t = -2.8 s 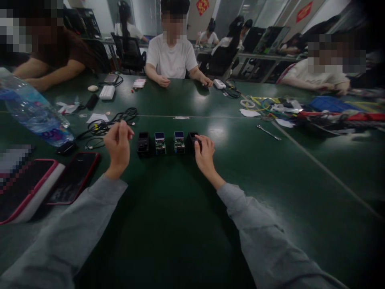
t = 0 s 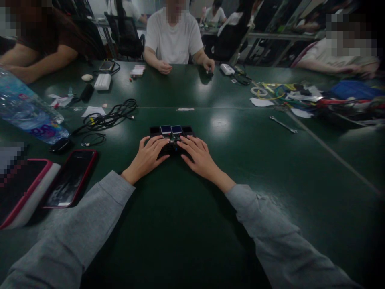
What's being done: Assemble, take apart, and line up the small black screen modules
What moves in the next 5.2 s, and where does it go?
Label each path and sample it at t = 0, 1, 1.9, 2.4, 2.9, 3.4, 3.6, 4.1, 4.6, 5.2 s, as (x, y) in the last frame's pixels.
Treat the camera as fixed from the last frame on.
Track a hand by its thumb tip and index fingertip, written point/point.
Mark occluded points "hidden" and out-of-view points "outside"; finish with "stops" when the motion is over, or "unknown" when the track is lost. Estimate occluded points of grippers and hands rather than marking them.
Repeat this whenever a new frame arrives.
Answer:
black module casing: (188, 132) (188, 133) (188, 133) (189, 139) stops
black module casing: (155, 132) (155, 133) (155, 132) (156, 140) stops
green circuit board with small screen: (166, 132) (166, 135) (167, 135) (167, 139) stops
left hand: (168, 155)/(170, 141) (166, 154)/(169, 147) (168, 155)/(167, 142) (150, 137)/(146, 131) (151, 138)/(147, 133) (151, 138)/(148, 132) (151, 138)/(148, 132) (152, 139)/(150, 130) (152, 139)/(149, 131) (154, 145)/(156, 140)
right hand: (183, 156)/(176, 143) (186, 154)/(178, 147) (187, 152)/(181, 141) (196, 142)/(191, 134) stops

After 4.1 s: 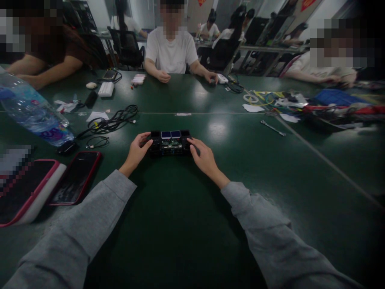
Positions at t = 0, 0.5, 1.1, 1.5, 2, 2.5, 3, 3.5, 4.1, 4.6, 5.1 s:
black module casing: (186, 142) (186, 142) (186, 142) (186, 142) (186, 140) (186, 140) (192, 139) (195, 140) (201, 144) (247, 165) (358, 218)
left hand: (152, 141)/(150, 133) (152, 141)/(150, 134) (154, 146)/(157, 142) (188, 184)/(193, 169) stops
right hand: (191, 146)/(187, 138) (192, 146)/(187, 139) (192, 146)/(188, 138) (195, 144)/(189, 137) (184, 152)/(182, 142) (187, 150)/(183, 140) (202, 141)/(198, 135) (200, 142)/(199, 137) (203, 147)/(208, 140) unknown

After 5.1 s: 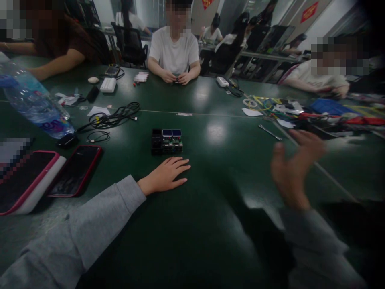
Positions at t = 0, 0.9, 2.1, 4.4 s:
green circuit board with small screen: (177, 140) (183, 141) (188, 139) hidden
right hand: (255, 145)/(264, 129) (185, 148)/(186, 143) (195, 140)/(194, 136) unknown

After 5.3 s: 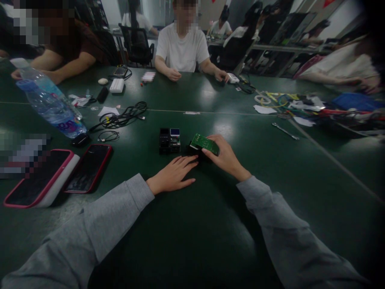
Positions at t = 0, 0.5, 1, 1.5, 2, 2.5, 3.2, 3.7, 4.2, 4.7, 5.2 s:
black module casing: (203, 153) (203, 153) (202, 151) (200, 157) (203, 143) (203, 141) stops
green circuit board with small screen: (205, 144) (206, 145) (203, 146) (201, 150) (205, 136) (206, 133) stops
green circuit board with small screen: (175, 140) (175, 140) (175, 140) (175, 140) (175, 140) (175, 140) (175, 140) (178, 143) (180, 145) (185, 147) (189, 149)
left hand: (196, 182)/(200, 164) (196, 182)/(199, 165) (196, 182)/(199, 165) (196, 181)/(198, 167) (195, 180)/(198, 166) (194, 178)/(197, 165) (190, 176)/(192, 164) (191, 176)/(191, 165) (190, 175)/(191, 165) (191, 176)/(192, 167) (190, 174)/(182, 176)
right hand: (203, 150)/(205, 141) (205, 149)/(207, 142) (202, 151)/(203, 142) (203, 157)/(200, 145) (209, 146)/(212, 137) (210, 144)/(210, 137) (178, 165)/(172, 154) (181, 160)/(179, 151) (181, 160)/(178, 154) (188, 155)/(185, 150) (191, 157)/(188, 141)

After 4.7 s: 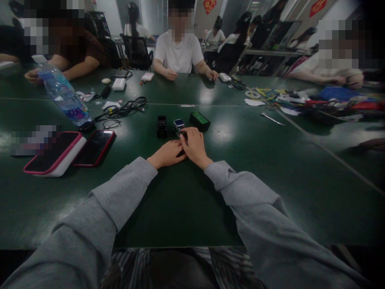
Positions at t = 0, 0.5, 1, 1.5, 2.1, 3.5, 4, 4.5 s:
black module casing: (161, 126) (161, 126) (161, 126) (161, 126) (161, 126) (274, 159) hidden hidden
green circuit board with small screen: (180, 127) (183, 130) (312, 175) (369, 196) (369, 196) (369, 196) (369, 196) hidden
left hand: (186, 155)/(187, 149) (185, 152)/(178, 156) (186, 154)/(177, 158) stops
right hand: (183, 135)/(180, 132) (186, 140)/(183, 126) (308, 186)/(314, 168) (302, 163)/(316, 145) (175, 140)/(168, 128) (259, 166)/(259, 151) unknown

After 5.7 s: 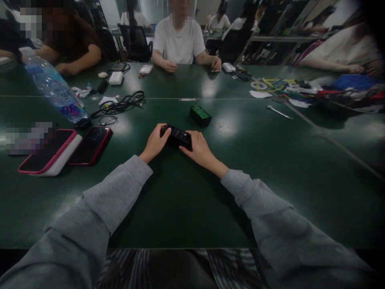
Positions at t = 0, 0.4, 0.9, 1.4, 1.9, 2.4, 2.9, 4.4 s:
left hand: (169, 129)/(168, 126) (170, 130)/(168, 128) (170, 130)/(168, 127) (177, 134)/(174, 125) (184, 143)/(175, 123) (181, 141)/(173, 122) (182, 141)/(174, 122) (177, 136)/(172, 123)
right hand: (181, 147)/(184, 132) (181, 147)/(184, 133) (180, 147)/(183, 133) (188, 138)/(186, 131) (189, 136)/(190, 130) (188, 138)/(188, 130) (184, 137)/(188, 130) (177, 138)/(180, 130)

